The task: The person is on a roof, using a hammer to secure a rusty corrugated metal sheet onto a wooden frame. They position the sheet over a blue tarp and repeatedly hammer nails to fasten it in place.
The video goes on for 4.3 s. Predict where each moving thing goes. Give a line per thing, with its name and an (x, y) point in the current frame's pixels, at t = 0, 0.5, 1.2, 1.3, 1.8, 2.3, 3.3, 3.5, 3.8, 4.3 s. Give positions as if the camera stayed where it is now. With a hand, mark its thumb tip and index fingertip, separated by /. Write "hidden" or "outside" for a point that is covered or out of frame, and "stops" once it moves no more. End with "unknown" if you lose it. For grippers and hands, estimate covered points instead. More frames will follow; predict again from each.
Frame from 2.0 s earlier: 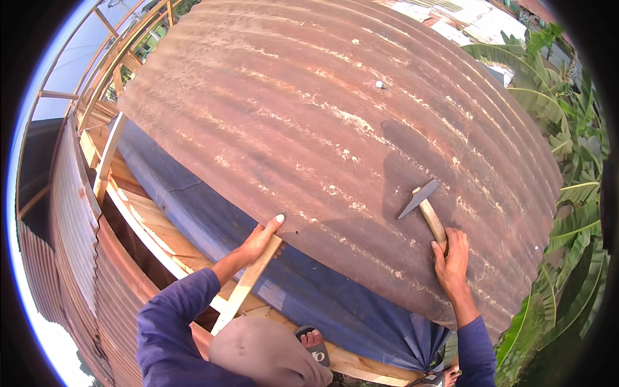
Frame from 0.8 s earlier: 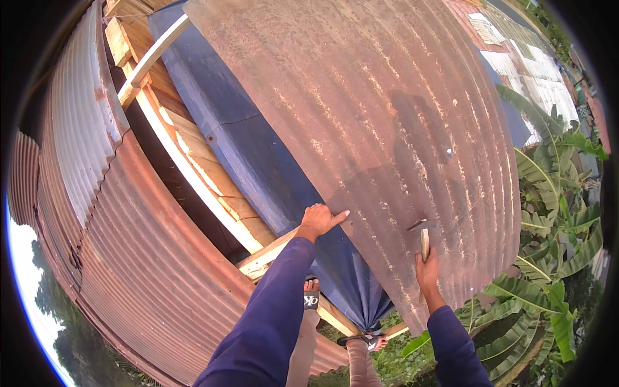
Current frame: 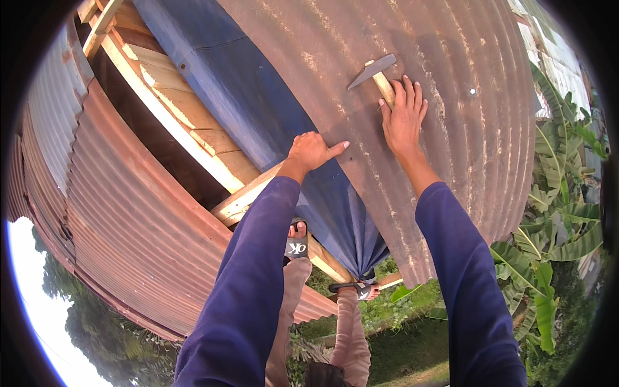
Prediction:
hammer with wooden handle: (383, 86) (381, 84) (388, 87) (389, 87) (395, 98) (400, 101) (408, 112) (410, 116) (406, 98) outside
left hand: (348, 147)/(320, 149) (345, 146)/(322, 144) (353, 148)/(325, 149) (351, 147)/(325, 148) (324, 143)/(311, 135) (159, 62)/(130, 86) (162, 67)/(133, 91) (165, 67)/(136, 90) (167, 73)/(138, 94) (173, 78)/(140, 95)
right hand: (383, 100)/(394, 82) (381, 99)/(392, 79) (387, 101)/(398, 82) (386, 100)/(397, 81) (391, 107)/(404, 90) (395, 108)/(406, 90) (402, 119)/(412, 97) (404, 123)/(416, 100) (405, 112)/(409, 99) outside

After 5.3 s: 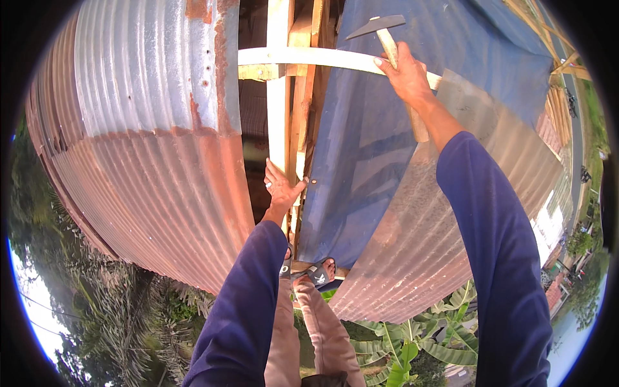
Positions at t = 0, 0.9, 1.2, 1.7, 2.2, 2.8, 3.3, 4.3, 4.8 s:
hammer with wooden handle: (389, 48) (388, 54) (390, 56) (381, 54) (380, 66) (381, 77) (377, 83) hidden hidden
left hand: (306, 181)/(265, 160) (279, 200)/(273, 188) (264, 180)/(263, 170) outside unknown
right hand: (375, 57)/(392, 56) (376, 64)/(391, 61) (379, 66)/(392, 61) (373, 68)/(387, 63) (376, 76)/(389, 72) (373, 85)/(385, 77) (368, 95)/(382, 84) unknown

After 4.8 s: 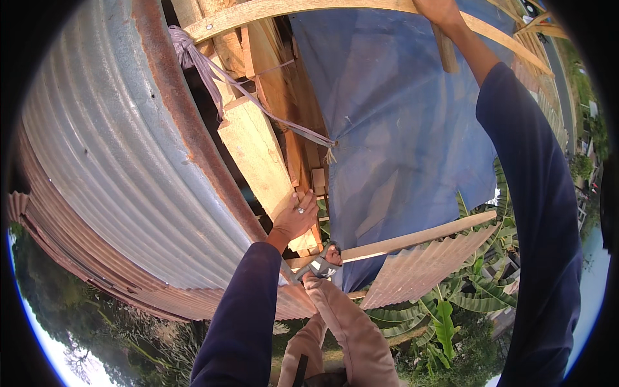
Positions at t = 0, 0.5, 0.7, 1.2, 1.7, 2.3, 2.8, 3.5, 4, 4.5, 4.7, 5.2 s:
hammer with wooden handle: (432, 12) (441, 35) (442, 41) outside outside outside outside (364, 314) (324, 324) (312, 317) (310, 318) (311, 329)
left hand: (313, 216)/(312, 204) (313, 215)/(311, 203) (311, 213)/(308, 204) (341, 167)/(342, 126) (329, 32)/(319, 11) (323, 37)/(310, 15) (315, 31)/(308, 11) (303, 8)/outside (325, 68)/(347, 24) (331, 262)/(327, 251) (315, 262)/(309, 255) (313, 266)/(307, 257)
right hand: outside outside outside outside (388, 3)/(402, 2) (383, 2)/(397, 1) (395, 1)/(410, 0) (361, 312)/(362, 313) (324, 323)/(320, 320) (313, 317)/(306, 310) (311, 319)/(304, 312) (310, 330)/(302, 326)

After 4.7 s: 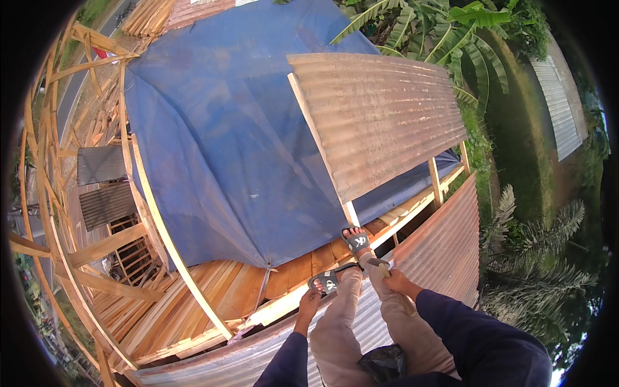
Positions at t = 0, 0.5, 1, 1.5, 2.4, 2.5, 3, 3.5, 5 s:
hammer with wooden handle: (388, 276) (395, 278) (394, 278) (393, 282) (406, 282) (408, 281) (374, 279) (378, 272) (376, 288)
left hand: (319, 293)/(319, 292) (315, 299)/(316, 297) (319, 304)/(320, 301) (315, 291)/(314, 290) (322, 290)/(323, 288) (322, 283)/(322, 282) (331, 205)/(325, 207) (342, 193)/(341, 200) (316, 269)/(313, 272)
right hand: (382, 280)/(386, 277) (389, 283)/(393, 282) (387, 282)/(392, 282) (386, 285)/(389, 286) (401, 283)/(403, 284) (400, 282)/(401, 285) (368, 279)/(364, 279) (372, 277)/(369, 276) (371, 291)/(371, 291)

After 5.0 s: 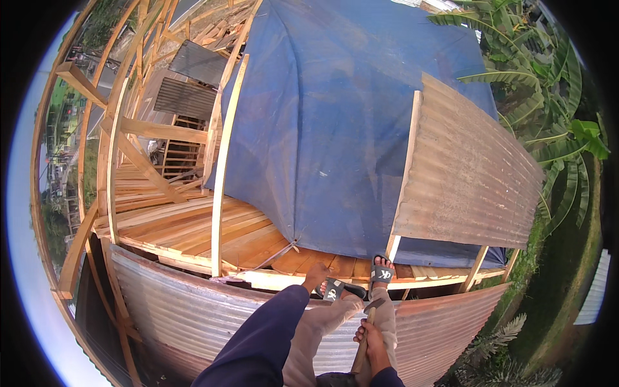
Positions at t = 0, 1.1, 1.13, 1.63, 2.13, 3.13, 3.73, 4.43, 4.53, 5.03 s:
hammer with wooden handle: (368, 323) (428, 316) (427, 316) (439, 308) (441, 318) (442, 322) (445, 327) (442, 329) (441, 331) (433, 337)
left hand: (332, 271)/(328, 271) (272, 305)/(276, 307) (272, 306)/(276, 308) (269, 318)/(271, 315) (273, 325)/(274, 322) (263, 336)/(268, 337) (264, 339)/(264, 335) (261, 348)/(263, 344) (259, 345)/(261, 341) (251, 337)/(252, 333)
right hand: (363, 323)/(363, 323) (409, 310)/(412, 311) (410, 311)/(413, 311) (427, 313)/(430, 315) (434, 323)/(435, 326) (432, 329)/(436, 331) (433, 334)/(438, 337) (432, 336)/(438, 342) (431, 339)/(437, 344) (421, 346)/(427, 346)

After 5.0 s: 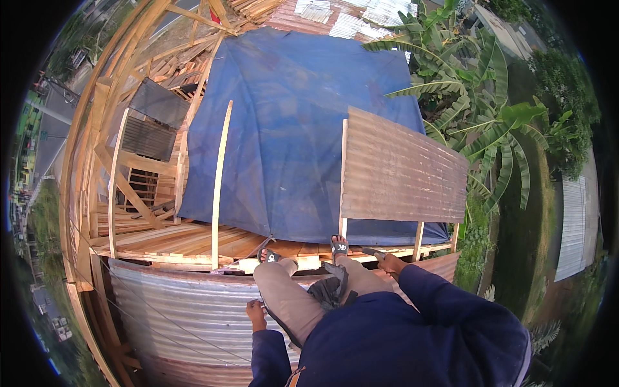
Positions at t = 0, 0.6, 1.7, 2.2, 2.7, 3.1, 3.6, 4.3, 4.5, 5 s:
hammer with wooden handle: (383, 259) (389, 259) (388, 251) (394, 253) (376, 259) (372, 254) (374, 261) (364, 272) stops
left hand: (258, 301)/(258, 299) (263, 302)/(264, 301) (277, 311)/(276, 305) (294, 314)/(295, 310) (284, 315)/(285, 311) (275, 307)/(277, 303) (258, 289)/(259, 286) (269, 268)/(270, 265) (271, 269)/(272, 265) (255, 265)/(257, 260)
right hand: (378, 266)/(383, 268) (385, 266)/(388, 267) (385, 258)/(388, 258) (392, 259)/(395, 259) (372, 263)/(375, 264) (369, 257)/(373, 259) (371, 265)/(374, 266) (362, 277)/(363, 276) (360, 276)/(362, 275) (357, 275)/(359, 273)

